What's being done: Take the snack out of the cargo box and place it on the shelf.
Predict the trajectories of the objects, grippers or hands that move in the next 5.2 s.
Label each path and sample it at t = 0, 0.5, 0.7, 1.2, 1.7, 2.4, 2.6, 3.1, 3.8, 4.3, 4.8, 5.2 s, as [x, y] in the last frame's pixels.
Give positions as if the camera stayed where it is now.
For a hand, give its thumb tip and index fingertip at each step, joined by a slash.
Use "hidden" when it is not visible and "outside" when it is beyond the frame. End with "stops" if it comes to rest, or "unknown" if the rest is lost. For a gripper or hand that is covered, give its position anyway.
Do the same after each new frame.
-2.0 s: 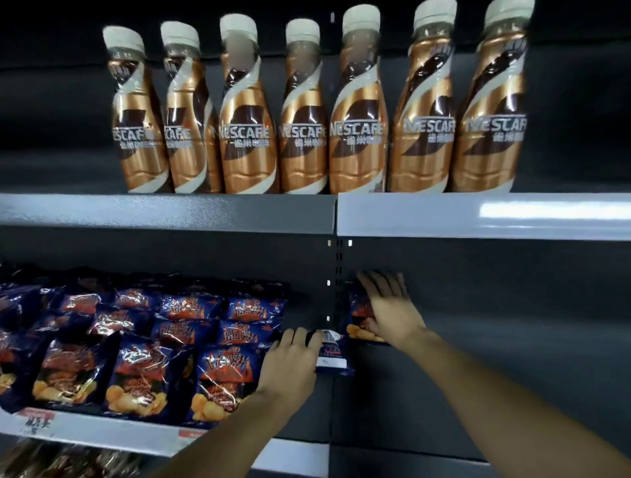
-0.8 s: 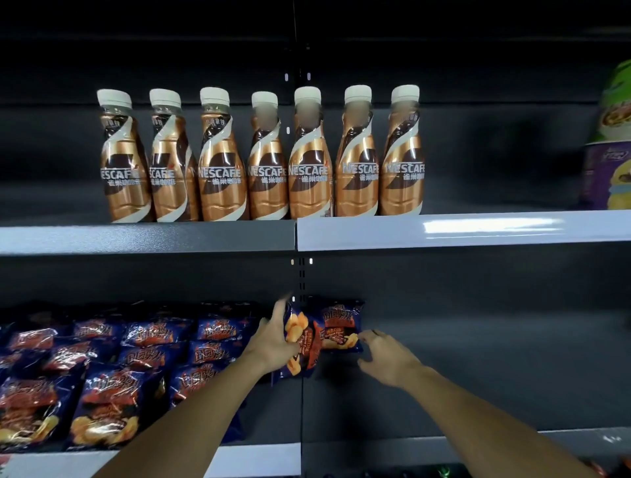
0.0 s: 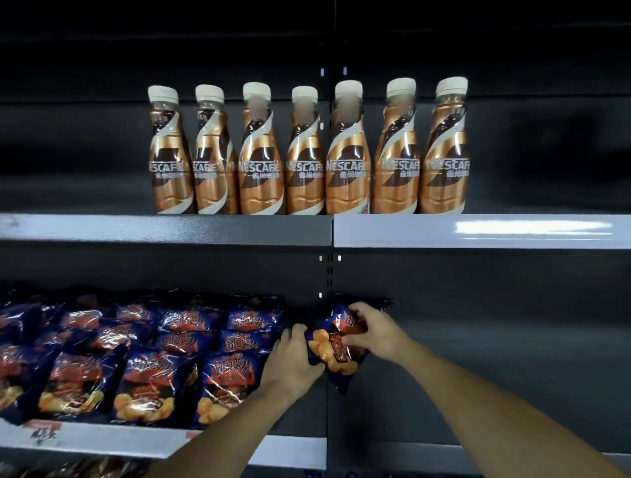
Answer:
blue chip bag: [336, 346] [302, 325] [305, 330] [309, 324] [314, 329] stops
left hand: [325, 364]/[309, 327] [307, 393]/[304, 366] [308, 387]/[304, 360] [316, 361]/[312, 337] [430, 402]/[427, 369] unknown
right hand: [341, 342]/[347, 310] [305, 316]/[296, 287] [305, 325]/[299, 296] [318, 331]/[315, 304] [444, 393]/[446, 361] unknown

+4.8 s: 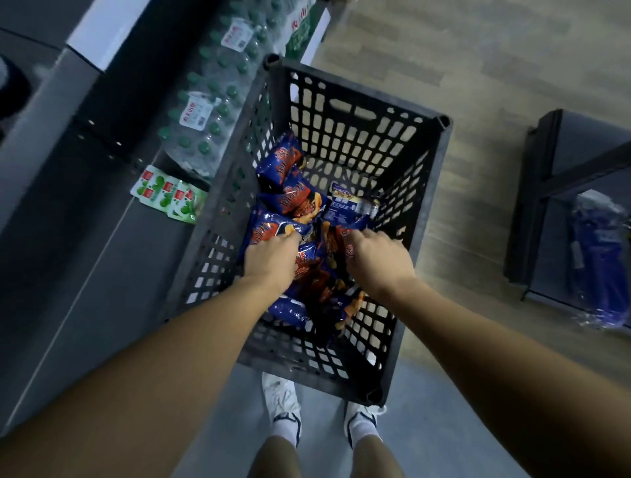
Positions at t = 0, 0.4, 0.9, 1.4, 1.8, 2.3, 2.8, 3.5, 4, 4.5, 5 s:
blue chip bag: [304, 260] [301, 277] [297, 248] [306, 168] outside hidden hidden hidden hidden hidden hidden
blue chip bag: [341, 311] [328, 317] [317, 293] [356, 230] hidden hidden hidden hidden hidden hidden hidden
left hand: [296, 261]/[296, 238] [287, 272]/[285, 243] [293, 260]/[291, 233] [303, 185]/[300, 136] unknown
right hand: [353, 254]/[353, 238] [339, 308]/[337, 284] [321, 293]/[321, 259] [350, 212]/[348, 162] unknown

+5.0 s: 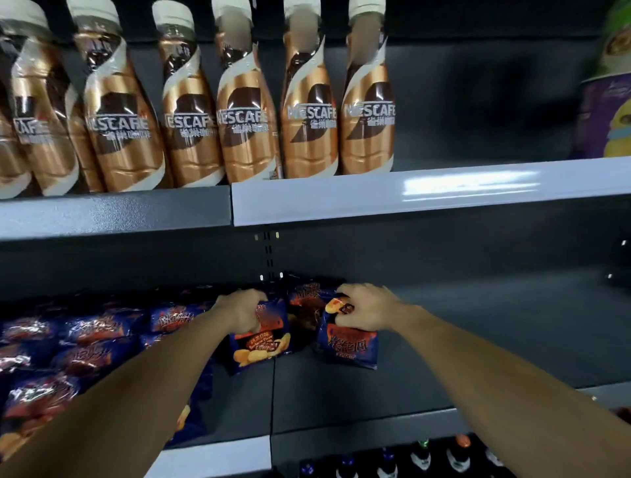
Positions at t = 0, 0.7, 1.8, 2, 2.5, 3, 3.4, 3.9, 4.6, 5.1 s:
blue chip bag: [348, 334] [344, 321] [336, 315] [325, 322] [326, 321] [330, 325] [329, 322] [329, 322] hidden hidden
left hand: [258, 328]/[265, 296] [281, 315]/[287, 284] [327, 311]/[320, 288] [324, 312]/[327, 290] [319, 306]/[327, 283] [314, 326]/[316, 297] [414, 339]/[412, 306] outside outside outside
right hand: [336, 316]/[335, 294] [327, 305]/[334, 297] [388, 317]/[397, 306] [408, 332]/[416, 335] [367, 339]/[366, 322] [326, 346]/[325, 311] [414, 351]/[427, 314] outside outside outside

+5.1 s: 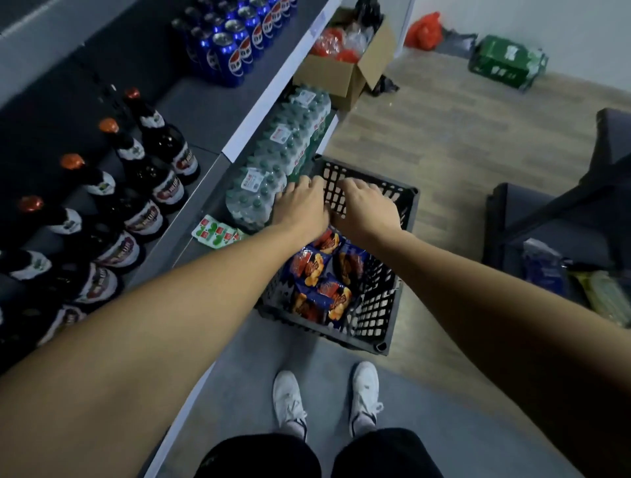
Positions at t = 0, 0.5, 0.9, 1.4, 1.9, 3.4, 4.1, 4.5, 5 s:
blue chip bag: [306, 307] [306, 307] [306, 307] [306, 307] [310, 250] [338, 175] outside hidden hidden
blue chip bag: [331, 299] [331, 299] [337, 284] [336, 293] [333, 295] [390, 191] [424, 12] hidden hidden
left hand: [324, 205]/[318, 183] [325, 280]/[316, 264] [330, 304]/[339, 302] [314, 279]/[316, 278] [305, 258]/[306, 249] [313, 157]/[331, 154] outside unknown
right hand: [329, 207]/[340, 182] [333, 262]/[337, 239] [340, 267]/[342, 247] [332, 269]/[331, 250] [333, 273]/[334, 257] [392, 176]/[385, 153] outside unknown

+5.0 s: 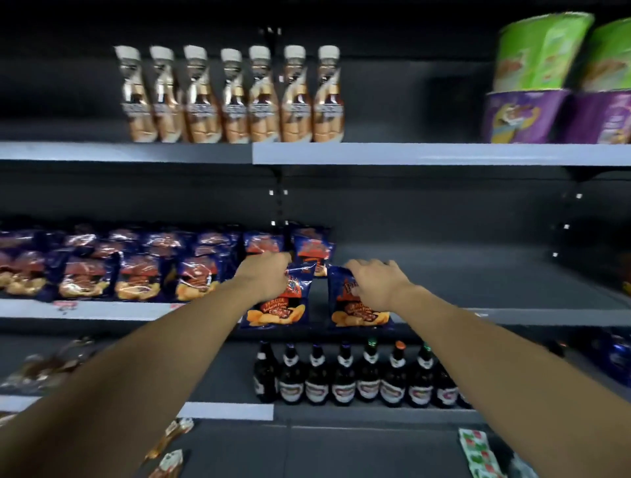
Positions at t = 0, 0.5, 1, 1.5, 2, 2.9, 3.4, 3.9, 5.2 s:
blue chip bag: [280, 299] [244, 278] [258, 257] [260, 256] [255, 261] [268, 260] stops
blue chip bag: [358, 300] [315, 273] [310, 260] [311, 264] [310, 266] [314, 258] stops
left hand: [281, 273]/[287, 261] [243, 257]/[253, 247] [258, 244]/[265, 230] [265, 241]/[272, 231] [272, 241]/[276, 227] [451, 268]/[452, 252] outside outside outside
right hand: [354, 284]/[348, 265] [314, 259]/[310, 241] [304, 247]/[301, 234] [306, 252]/[306, 237] [297, 251]/[303, 230] [452, 279]/[476, 257] outside outside outside

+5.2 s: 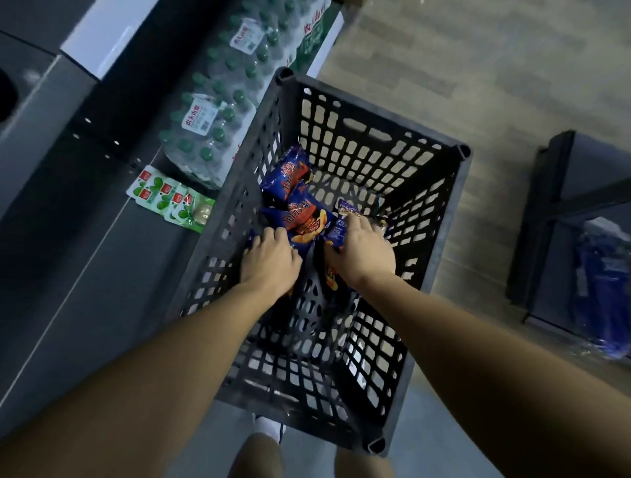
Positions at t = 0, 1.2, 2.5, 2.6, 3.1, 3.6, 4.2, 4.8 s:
blue chip bag: [276, 261] [297, 259] hidden hidden hidden hidden hidden hidden
blue chip bag: [338, 251] [350, 238] hidden hidden hidden hidden hidden hidden
left hand: [295, 247]/[282, 235] [292, 258]/[274, 247] unknown
right hand: [325, 242]/[348, 218] [349, 239]/[368, 236] unknown

